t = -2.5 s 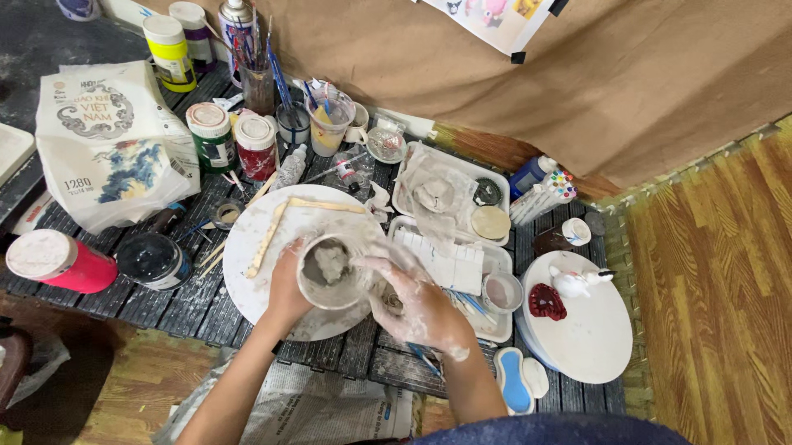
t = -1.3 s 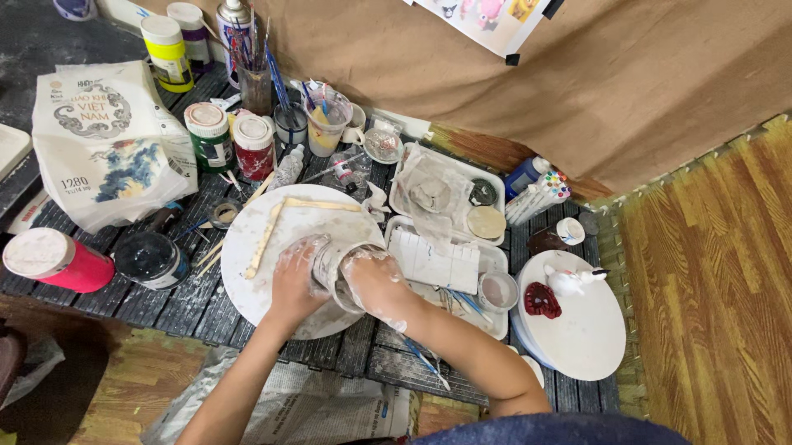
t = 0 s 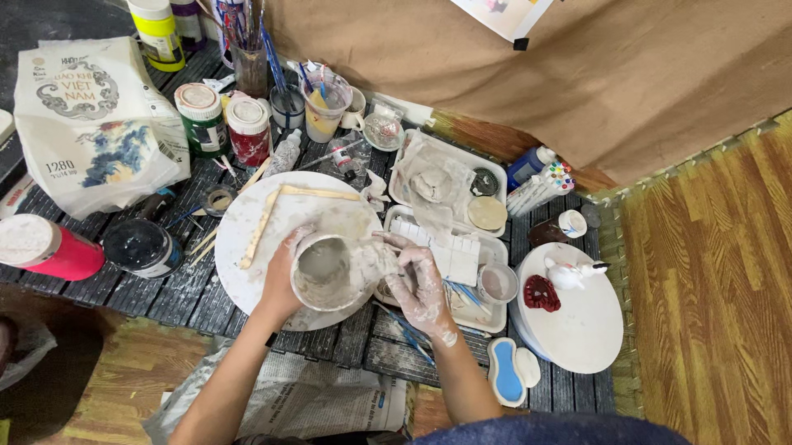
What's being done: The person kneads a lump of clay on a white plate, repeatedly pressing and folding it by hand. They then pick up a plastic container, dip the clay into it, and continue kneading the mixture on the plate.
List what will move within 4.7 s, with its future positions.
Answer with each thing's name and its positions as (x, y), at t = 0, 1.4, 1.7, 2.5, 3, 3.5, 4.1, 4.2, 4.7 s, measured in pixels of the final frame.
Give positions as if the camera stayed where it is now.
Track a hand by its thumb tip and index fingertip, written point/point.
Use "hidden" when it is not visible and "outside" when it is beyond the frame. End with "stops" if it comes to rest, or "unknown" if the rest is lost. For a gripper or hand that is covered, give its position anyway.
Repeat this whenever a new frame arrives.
clay-smeared plastic container: (328, 272) (323, 232) (322, 232) (311, 236) (304, 241) (235, 257) (330, 281) (329, 283) (328, 288)
lump of grey clay: (371, 261) (377, 252) (383, 245) (379, 250) (353, 248) (331, 236) (323, 232) stops
wooden sculpting tool: (321, 193) (321, 193) (321, 193) (321, 193) (321, 193) (321, 193) (321, 193) (334, 187) (361, 279)
left hand: (335, 276)/(316, 230) (324, 265)/(301, 218) (324, 269)/(290, 219) (334, 271)/(286, 216) (330, 268)/(291, 223) (310, 267)/(293, 235) (328, 293)/(311, 248) stops
right hand: (388, 274)/(399, 266) (390, 269)/(403, 259) (395, 263)/(409, 254) (374, 247)/(384, 235) (340, 253)/(345, 225) (349, 254)/(349, 240) (357, 204)/(360, 196) (363, 205)/(365, 198) (397, 303)/(406, 292)

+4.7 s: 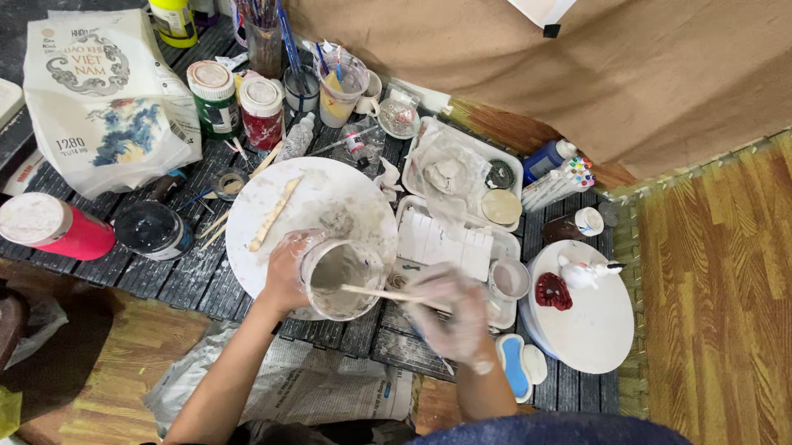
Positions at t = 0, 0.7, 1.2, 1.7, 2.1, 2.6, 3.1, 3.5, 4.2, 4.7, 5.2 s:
clay-smeared plastic container: (338, 278) (345, 285) (344, 281) (345, 287) (347, 291) (346, 289) (345, 290) (351, 288) (347, 288) (332, 274) (328, 269)
wooden sculpting tool: (390, 295) (375, 296) (364, 296) (377, 294) (387, 293) (388, 289) (389, 286) (390, 282) (383, 281) (382, 277) (395, 256)
right hand: (410, 298)/(420, 289) (361, 283)/(353, 265) (386, 284)/(383, 275) (364, 296)/(354, 273) (383, 289)/(376, 282) (380, 304)/(367, 298) (370, 279)/(361, 272) (392, 275)/(387, 269) (383, 292)/(366, 274) (367, 288)/(349, 279) (378, 282)/(353, 271)

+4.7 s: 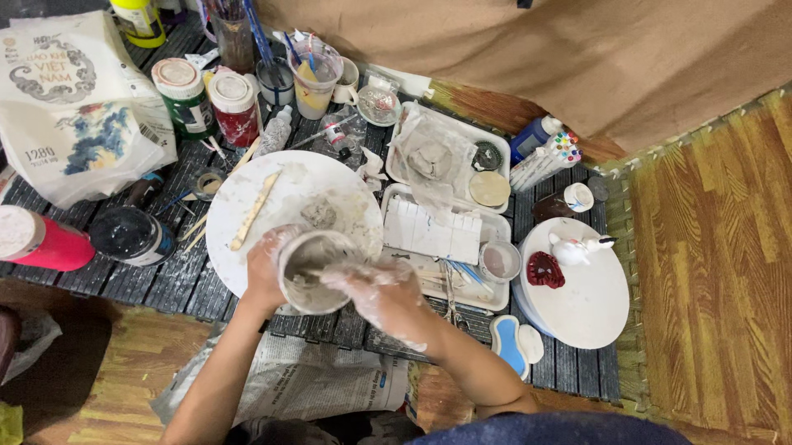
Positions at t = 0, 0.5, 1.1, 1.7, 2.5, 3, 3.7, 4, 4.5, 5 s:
clay-smeared plastic container: (317, 271) (313, 266) (313, 266) (323, 282) (336, 289) (344, 290) (329, 277) (292, 245) (252, 236) (317, 270)
wooden sculpting tool: (324, 273) (330, 259) (324, 267) (325, 281) hidden hidden (350, 262) (384, 235) (331, 202) (329, 202)
left hand: (324, 271)/(304, 232) (320, 270)/(303, 234) (319, 270)/(301, 235) (323, 277)/(308, 240) (331, 290)/(320, 246) (336, 295)/(329, 247) (324, 282)/(310, 236) (320, 266)/(281, 221) (294, 251)/(245, 219) (320, 270)/(298, 231)
right hand: (351, 283)/(330, 276) (360, 277)/(333, 267) (360, 287)/(326, 281) (355, 296)/(324, 285) (351, 274)/(343, 268) (367, 281)/(361, 276) (383, 280)/(380, 272) (429, 245)/(425, 237) (354, 222)/(351, 214) (347, 272)/(343, 259)

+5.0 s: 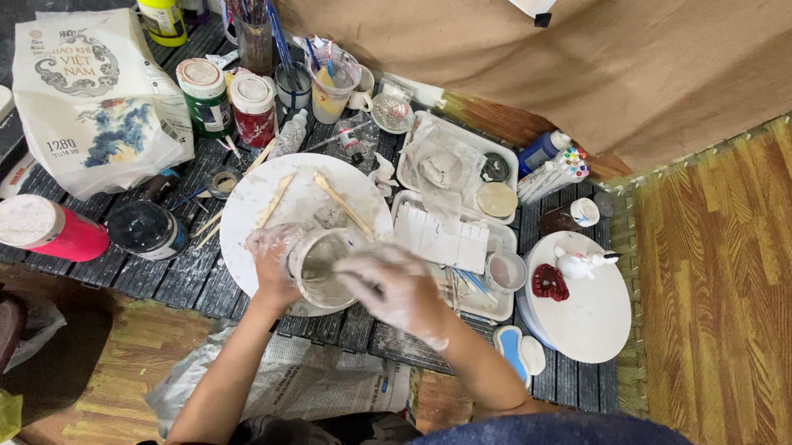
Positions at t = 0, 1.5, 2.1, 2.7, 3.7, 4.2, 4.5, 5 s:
clay-smeared plastic container: (324, 267) (340, 266) (314, 250) (253, 230) (261, 225) stops
lump of grey clay: hidden hidden (372, 206) (337, 239) (331, 259) (329, 261) (338, 263) (350, 252)
left hand: (327, 267)/(308, 228) (327, 281)/(322, 230) (320, 263)/(293, 223) (299, 244)/(247, 213) (302, 240)/(245, 206) (302, 240)/(248, 206) stops
right hand: (356, 270)/(353, 257) (353, 281)/(350, 257) (368, 230)/(386, 188) (330, 261)/(346, 222) (329, 281)/(342, 238) (330, 271)/(340, 238) (332, 263)/(337, 240) (346, 270)/(353, 238)

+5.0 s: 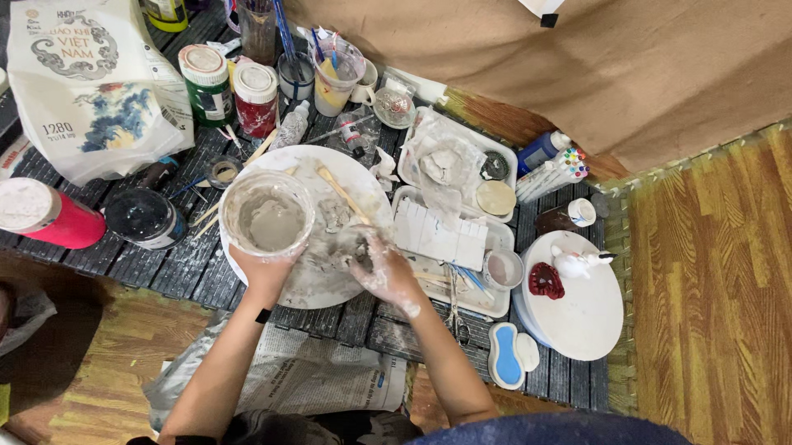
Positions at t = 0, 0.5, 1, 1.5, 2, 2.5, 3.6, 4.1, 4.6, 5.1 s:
clay-smeared plastic container: (269, 215) (267, 216) (271, 219) (277, 231) (279, 227) (293, 224) (380, 95) (409, 114) (401, 112) (401, 112)
lump of grey clay: (333, 211) (333, 211) (333, 211) (333, 211) (339, 220) (324, 223) (343, 238) (335, 251) (335, 237) (316, 245)
lump of grey clay: (350, 246) (345, 261) (355, 240) (352, 238) hidden hidden hidden hidden hidden hidden
left hand: (306, 234)/(256, 197) (306, 232)/(253, 198) (307, 237)/(255, 197) (307, 243)/(257, 206) (307, 245)/(250, 208) (319, 244)/(277, 204) (398, 138)/(367, 86) (431, 134)/(416, 88) (318, 243)/(317, 212) (300, 268)/(289, 237)
right hand: (346, 264)/(353, 232) (338, 274)/(338, 251) (348, 253)/(350, 231) (337, 254)/(346, 220) (332, 222)/(339, 190) (318, 243)/(316, 204) (314, 264)/(317, 235) (313, 281)/(318, 247) (346, 234)/(355, 208) (329, 233)/(337, 207)

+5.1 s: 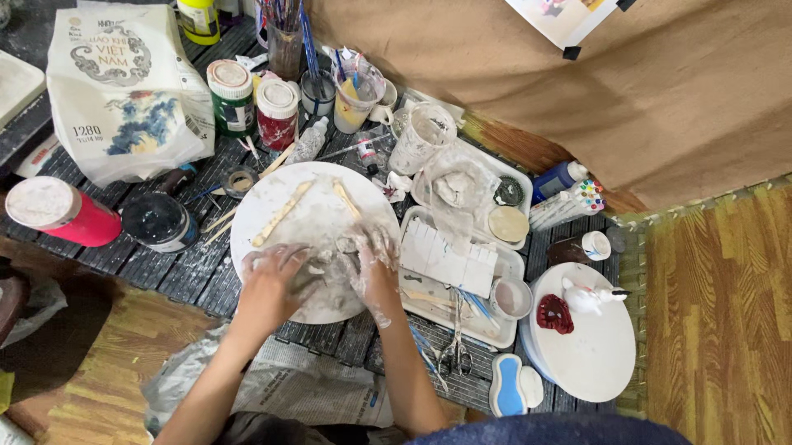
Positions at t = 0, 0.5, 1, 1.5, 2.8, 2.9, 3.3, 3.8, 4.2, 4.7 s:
lump of grey clay: (332, 266) (334, 265) (334, 262) (331, 260) (335, 258) (338, 264) (331, 265) (338, 258) (351, 263) (345, 260)
left hand: (314, 287)/(305, 256) (322, 284)/(323, 254) (327, 278)/(328, 251) (321, 274)/(323, 252) (335, 272)/(336, 251) (337, 277)/(337, 254) (334, 274)/(331, 256) (325, 261)/(321, 241) (336, 281)/(334, 252) (336, 273)/(333, 252)
right hand: (344, 254)/(354, 229) (339, 279)/(348, 251) (339, 274)/(345, 251) (333, 269)/(328, 255) (351, 265)/(351, 248) (350, 270)/(349, 252) (342, 268)/(340, 254) (346, 268)/(347, 247) (360, 270)/(361, 252) (351, 264)/(358, 248)

